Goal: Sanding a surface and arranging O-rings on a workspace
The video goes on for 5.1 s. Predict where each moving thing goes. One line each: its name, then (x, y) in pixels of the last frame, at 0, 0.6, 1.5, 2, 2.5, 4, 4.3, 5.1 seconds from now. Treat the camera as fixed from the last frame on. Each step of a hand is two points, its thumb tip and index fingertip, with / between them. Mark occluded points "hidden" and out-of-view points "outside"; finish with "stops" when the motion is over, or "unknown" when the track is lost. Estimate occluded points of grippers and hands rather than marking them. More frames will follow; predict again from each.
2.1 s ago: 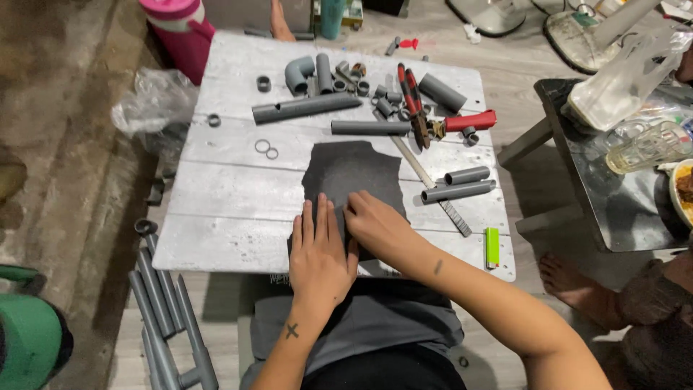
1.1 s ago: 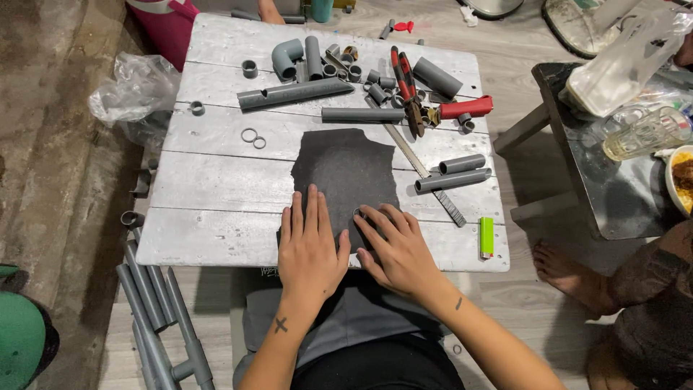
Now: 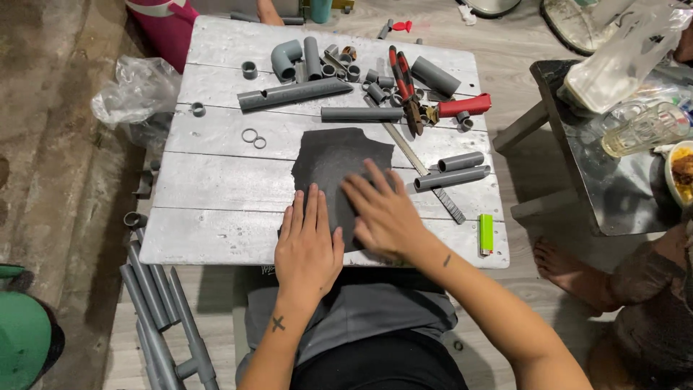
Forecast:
right hand: (359, 222)/(344, 183) (364, 216)/(352, 177) (377, 244)/(361, 214) (389, 247)/(375, 209) (374, 259)/(360, 222) (375, 220)/(364, 228) (357, 191)/(352, 200) (353, 203)/(347, 210)

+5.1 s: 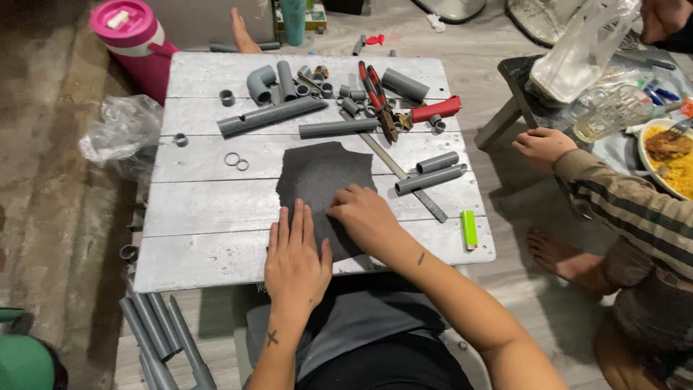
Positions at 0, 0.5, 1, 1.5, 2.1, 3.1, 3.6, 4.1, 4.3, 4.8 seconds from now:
right hand: (338, 213)/(333, 220) (334, 216)/(334, 223) (333, 270)/(335, 218) (347, 277)/(349, 224) (359, 264)/(355, 230) (343, 220)/(327, 183) (383, 280)/(363, 239) (324, 205)/(308, 166) (355, 248)/(332, 203) (342, 235)/(321, 192)

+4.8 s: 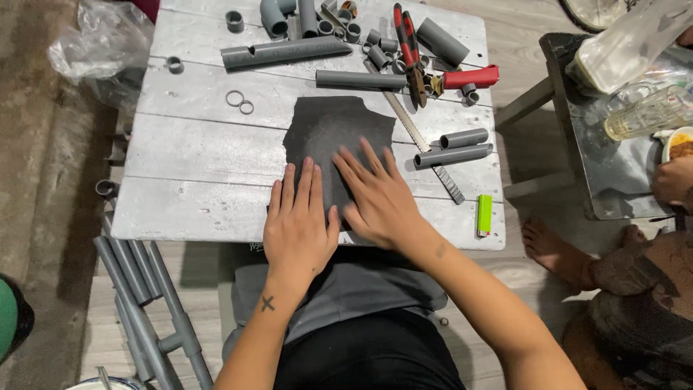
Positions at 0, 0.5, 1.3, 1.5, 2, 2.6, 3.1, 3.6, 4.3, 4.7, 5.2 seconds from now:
thin gray PVC ring: hidden hidden hidden hidden hidden (370, 220) (386, 260) (401, 313) (333, 204) (302, 193) (310, 195)
left hand: (333, 206)/(318, 169) (332, 206)/(316, 169) (332, 206)/(315, 168) (331, 205)/(314, 167) (331, 208)/(316, 169) (335, 204)/(328, 173) (374, 257)/(376, 257) (380, 311)/(392, 306) (294, 207)/(302, 189) (282, 210)/(280, 179) (291, 219)/(287, 173)
right hand: (352, 207)/(335, 156) (376, 250)/(355, 195) (361, 222)/(342, 170) (380, 253)/(356, 200) (341, 193)/(326, 145) (378, 223)/(375, 224) (406, 258)/(389, 259) (428, 307)/(409, 294) (341, 215)/(336, 210) (331, 192)/(329, 188) (321, 200)/(316, 200)

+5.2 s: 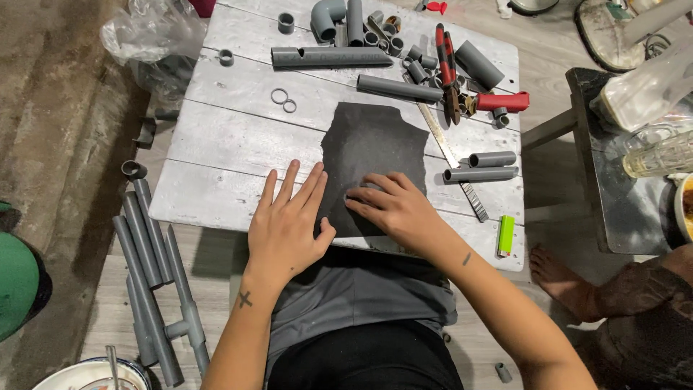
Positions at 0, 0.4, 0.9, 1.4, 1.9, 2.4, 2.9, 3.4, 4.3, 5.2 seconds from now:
thin gray PVC ring: (348, 199) hidden hidden hidden hidden hidden hidden (334, 205) hidden hidden
left hand: (325, 220)/(326, 175) (323, 222)/(328, 173) (324, 224)/(324, 177) (321, 226)/(314, 186) stops
right hand: (358, 205)/(351, 204) (337, 204)/(334, 203) (332, 213)/(332, 216) (342, 215)/(345, 220) (337, 212)/(337, 220) (346, 215)/(347, 222) (347, 210)/(345, 217) (355, 202)/(340, 204) (342, 212)/(340, 219) (345, 213)/(342, 219)

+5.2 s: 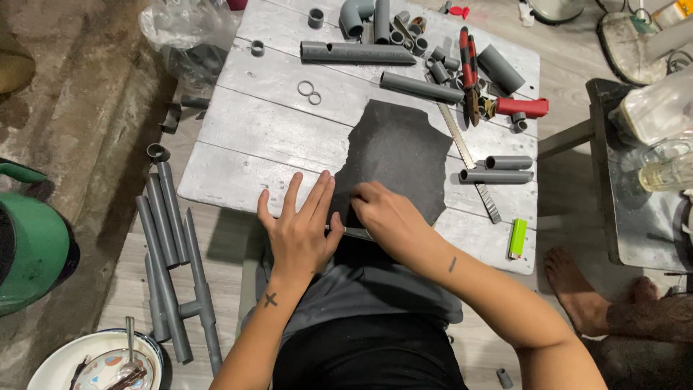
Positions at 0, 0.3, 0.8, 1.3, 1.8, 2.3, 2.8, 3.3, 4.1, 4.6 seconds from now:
left hand: (334, 213)/(333, 178) (333, 213)/(333, 178) (335, 211)/(333, 177) (334, 210)/(333, 176) (334, 209)/(335, 178) (339, 210)/(338, 178) (343, 215)/(342, 181) (340, 212)/(340, 179) (339, 212)/(339, 178) (402, 221)/(383, 177)
right hand: (363, 204)/(359, 210) (365, 201)/(357, 203) (371, 216)/(363, 217) (362, 222)/(354, 222) (358, 199)/(351, 200) (402, 192)/(392, 189) (409, 165)/(404, 167) (392, 180)/(388, 180) (422, 195)/(417, 194) (434, 200)/(418, 199)

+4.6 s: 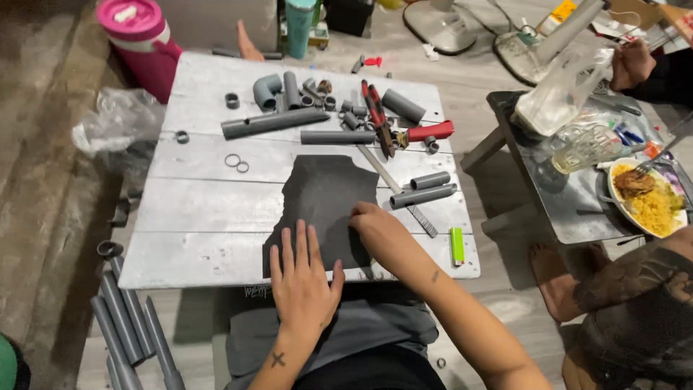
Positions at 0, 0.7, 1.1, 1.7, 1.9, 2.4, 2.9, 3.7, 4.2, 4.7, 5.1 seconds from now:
right hand: (369, 234)/(356, 236) (337, 235)/(334, 238) (347, 262)/(345, 256) (340, 233)/(338, 236) (361, 230)/(354, 235) (365, 239)/(360, 241) (359, 237)/(353, 230) (358, 243)/(349, 243) (355, 232)/(344, 235) (347, 219)/(345, 222) (348, 218)/(341, 220)

